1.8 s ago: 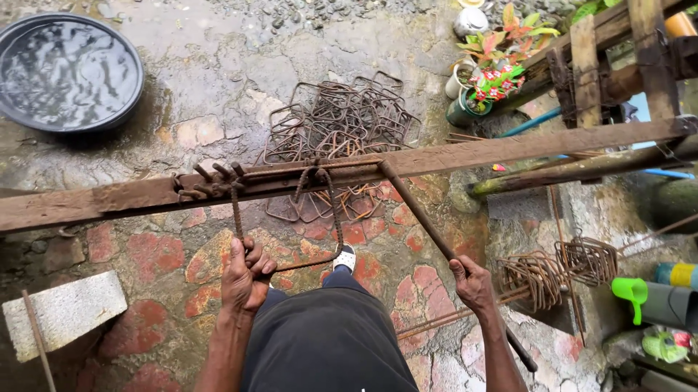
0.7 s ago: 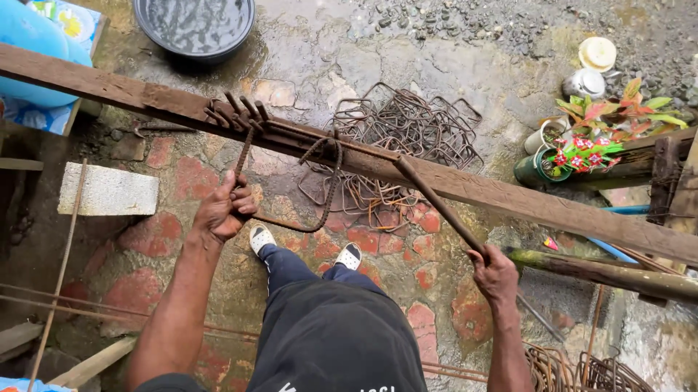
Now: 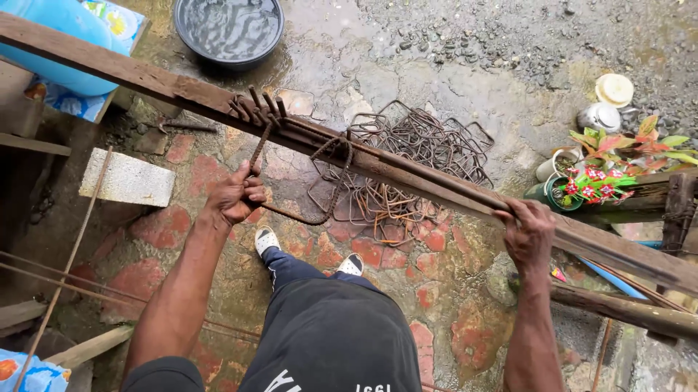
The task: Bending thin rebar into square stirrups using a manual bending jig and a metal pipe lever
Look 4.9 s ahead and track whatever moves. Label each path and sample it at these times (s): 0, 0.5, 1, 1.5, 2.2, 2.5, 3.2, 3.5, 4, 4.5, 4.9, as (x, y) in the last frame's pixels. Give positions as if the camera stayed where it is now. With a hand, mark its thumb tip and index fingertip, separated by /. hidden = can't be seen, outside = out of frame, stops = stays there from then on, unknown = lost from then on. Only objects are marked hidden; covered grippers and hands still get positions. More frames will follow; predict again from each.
metal pipe lever: (504, 207) (498, 200) (497, 203) (496, 201) (495, 203) (493, 207) (485, 207) (486, 205) stops
right hand: (496, 211)/(505, 204) (470, 197)/(481, 189) (486, 210)/(514, 191) (571, 250)/(601, 255) (576, 255)/(601, 261) (571, 254)/(600, 262) (577, 260)/(597, 261) (576, 254)/(597, 261) (586, 254)/(600, 263) (595, 260)/(602, 263) (592, 258)/(599, 263)

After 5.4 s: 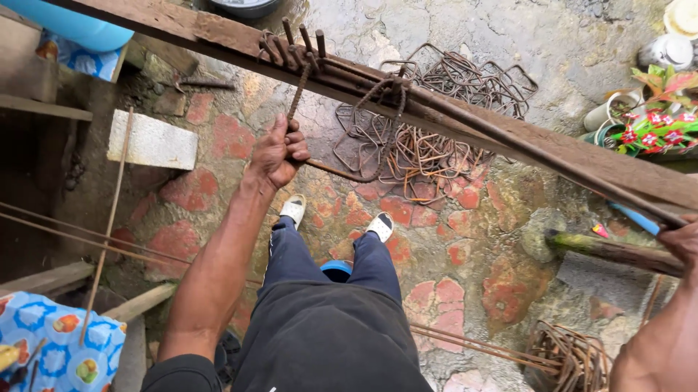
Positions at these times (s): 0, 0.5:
metal pipe lever: (537, 184) (529, 208)

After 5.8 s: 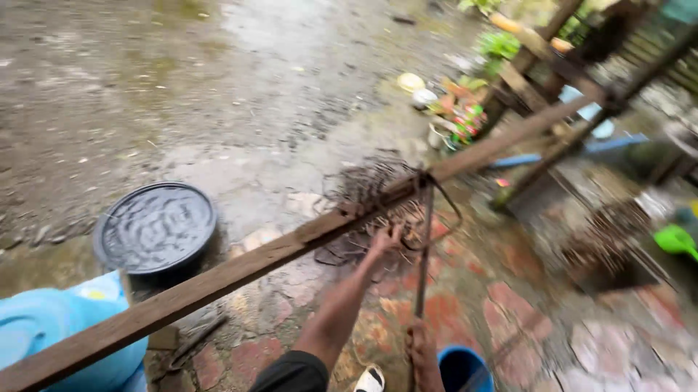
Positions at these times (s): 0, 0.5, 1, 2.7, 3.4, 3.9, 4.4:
square rebar stirrup: (421, 212) (419, 217) (416, 211) (390, 211) (386, 229) (424, 211) (429, 203)
metal pipe lever: (421, 285) (456, 355) outside hidden hidden (530, 281) (541, 262)
left hand: (401, 224)/(399, 236) (407, 233)/(403, 241) (400, 227)/(393, 235) (393, 225)/(398, 234) (367, 242)/(387, 252) (392, 235)/(405, 242) (387, 211)/(403, 214)

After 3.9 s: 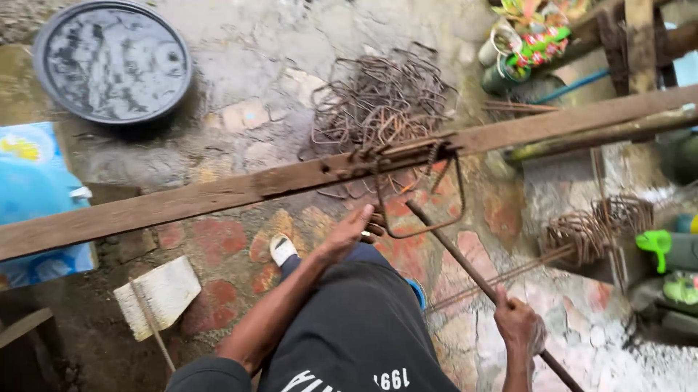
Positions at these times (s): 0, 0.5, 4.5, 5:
metal pipe lever: (496, 298) (519, 275) hidden hidden
left hand: (369, 208)/(383, 217) (370, 188)/(391, 192) (393, 185)/(400, 201) (392, 173)/(395, 194)
right hand: (499, 286)/(500, 310) (538, 271)/(530, 293) unknown

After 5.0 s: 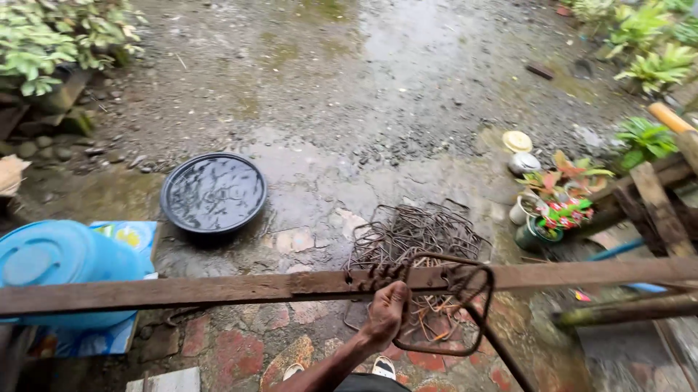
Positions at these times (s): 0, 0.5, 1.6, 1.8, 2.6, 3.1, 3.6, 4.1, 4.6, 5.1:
square rebar stirrup: (442, 305) (404, 322) (251, 388) (277, 366) (352, 336) (356, 337) (357, 339) (352, 329) (343, 323) (337, 321)
metal pipe lever: hidden (486, 354) outside outside outside outside outside outside outside (426, 379)
left hand: (405, 285)/(407, 306) (375, 353)/(385, 350) outside (275, 377)/(273, 378) (346, 345)/(344, 356) (351, 344)/(350, 358) (352, 349)/(353, 363) (348, 341)/(348, 357) (340, 334)/(339, 347) (335, 328)/(335, 342)

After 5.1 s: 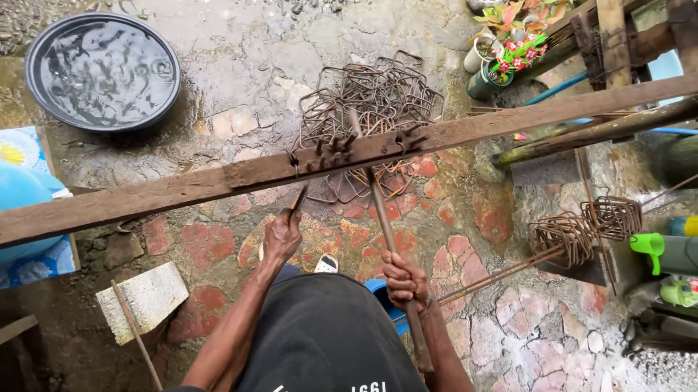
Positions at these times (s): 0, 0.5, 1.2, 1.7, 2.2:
square rebar stirrup: (297, 204) (278, 212) (303, 231) (422, 172) hidden
metal pipe lever: (389, 240) (383, 239) (449, 310) (465, 325) (423, 321)
left hand: (295, 210)/(298, 223) (281, 219)/(277, 228) (311, 234)/(313, 227) (418, 167)/(418, 166) (349, 206)/(342, 211)
right hand: (393, 256)/(392, 258) (384, 268)/(389, 276) (446, 304)/(448, 314) (459, 323)/(459, 335) (420, 354)/(419, 369)

